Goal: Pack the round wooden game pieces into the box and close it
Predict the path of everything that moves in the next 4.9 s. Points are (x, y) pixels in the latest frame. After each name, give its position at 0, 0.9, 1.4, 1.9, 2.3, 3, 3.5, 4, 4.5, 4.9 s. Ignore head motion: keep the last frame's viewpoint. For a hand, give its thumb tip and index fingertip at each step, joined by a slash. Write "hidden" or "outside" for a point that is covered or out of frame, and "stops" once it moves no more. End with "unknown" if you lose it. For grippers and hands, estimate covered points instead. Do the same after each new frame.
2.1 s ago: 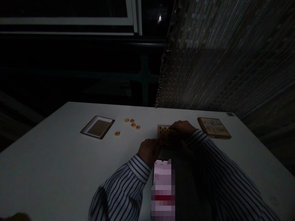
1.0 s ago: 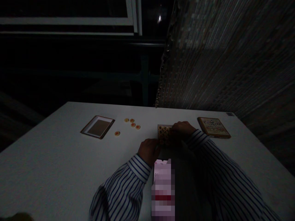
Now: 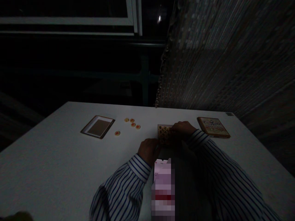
left hand: (159, 147)/(160, 143) (159, 147)/(160, 143) (159, 146)/(160, 143) (158, 146)/(158, 141) (155, 145)/(156, 141) (131, 139)/(129, 133) (122, 136)/(119, 130) (120, 136)/(118, 129) (119, 134)/(118, 129) (119, 132)/(117, 127)
right hand: (172, 133)/(172, 132) (172, 133)/(171, 132) (172, 133)/(170, 131) (176, 127)/(172, 124) (174, 125)/(169, 122) (153, 130)/(149, 127) (138, 136)/(136, 133) (130, 140)/(128, 137) (131, 142)/(129, 139) (131, 142)/(129, 139)

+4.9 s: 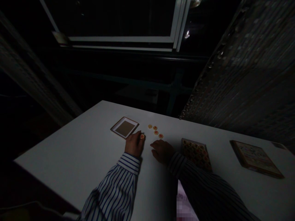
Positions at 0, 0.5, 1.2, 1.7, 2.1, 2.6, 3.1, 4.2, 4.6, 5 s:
round wooden game piece with red character: (142, 136) (144, 136) (151, 140) (166, 146) (174, 146) (183, 147) (184, 148) (183, 150) stops
left hand: (143, 138)/(141, 132) (145, 138)/(142, 131) (152, 142)/(149, 134) (166, 148)/(163, 139) (173, 149)/(171, 141) (182, 150)/(180, 142) (183, 152)/(181, 143) (183, 150)/(179, 148) stops
right hand: (153, 151)/(150, 147) (154, 150)/(151, 146) (164, 153)/(161, 148) (177, 152)/(173, 147) (183, 149)/(179, 147) (187, 148)/(183, 146) (187, 149)/(184, 147) (182, 149)/(179, 148) (183, 150)/(178, 148) (182, 150)/(179, 145)

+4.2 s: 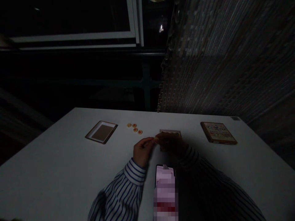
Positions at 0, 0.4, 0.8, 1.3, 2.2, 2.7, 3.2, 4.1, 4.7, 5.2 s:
round wooden game piece with red character: (156, 140) (156, 140) (156, 140) (156, 141) (155, 139) (155, 140) (155, 139) (161, 135) (163, 133) (167, 131)
left hand: (156, 140)/(154, 139) (156, 141)/(154, 139) (156, 141)/(153, 140) (156, 142)/(154, 140) (156, 140)/(154, 138) (154, 140)/(153, 138) (153, 139)/(153, 138) (162, 164)/(162, 153) (162, 165)/(162, 157) (159, 153)/(160, 148)
right hand: (157, 139)/(155, 140) (158, 140)/(154, 140) (158, 141)/(155, 137) (158, 140)/(155, 138) (158, 140)/(156, 137) (159, 140)/(155, 137) (156, 142)/(154, 137) (161, 140)/(160, 135) (163, 136)/(162, 132) (168, 134)/(166, 128)

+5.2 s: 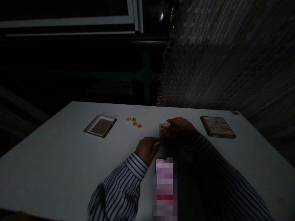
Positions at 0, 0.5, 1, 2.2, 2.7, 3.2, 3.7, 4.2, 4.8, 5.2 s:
left hand: (159, 146)/(159, 141) (154, 141)/(155, 138) (153, 140)/(154, 137) (152, 140)/(153, 137) stops
right hand: (168, 128)/(166, 122) (172, 124)/(170, 118) (169, 124)/(168, 120) (169, 131)/(167, 128) (168, 130)/(168, 130) (168, 132)/(170, 132) (168, 132)/(170, 132) (169, 132)/(169, 131) (174, 122)/(170, 119) (177, 117)/(174, 114)

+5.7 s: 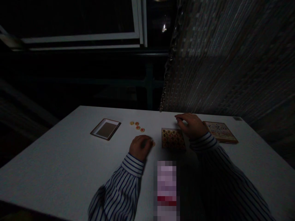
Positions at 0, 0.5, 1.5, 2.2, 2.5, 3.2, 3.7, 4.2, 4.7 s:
round wooden game piece with red character: (142, 130) (142, 130) (142, 129) (144, 128) (147, 129) (154, 134) (156, 131) (156, 134) (158, 135)
left hand: (150, 141)/(151, 139) (140, 133)/(140, 128) (140, 137)/(139, 131) (139, 134)/(140, 130) (142, 134)/(143, 131) (153, 135)/(152, 133) (155, 131)/(154, 130) (155, 135)/(155, 134) (156, 136)/(156, 135)
right hand: (178, 120)/(175, 117) (165, 121)/(162, 118) (143, 132)/(144, 129) (145, 129)/(146, 127) (148, 131)/(147, 129) (154, 136)/(153, 132) (168, 128)/(163, 124) (160, 131)/(157, 131) (158, 133)/(157, 134)

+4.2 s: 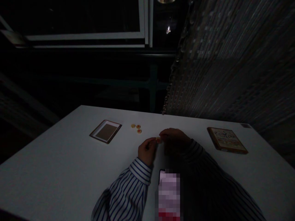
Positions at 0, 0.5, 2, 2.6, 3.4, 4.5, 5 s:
right hand: (162, 137)/(160, 136) (160, 139)/(159, 140) (160, 140)/(159, 138) (161, 139)/(159, 138) (160, 140)/(160, 138) (160, 142)/(158, 140) (159, 142)/(158, 140)

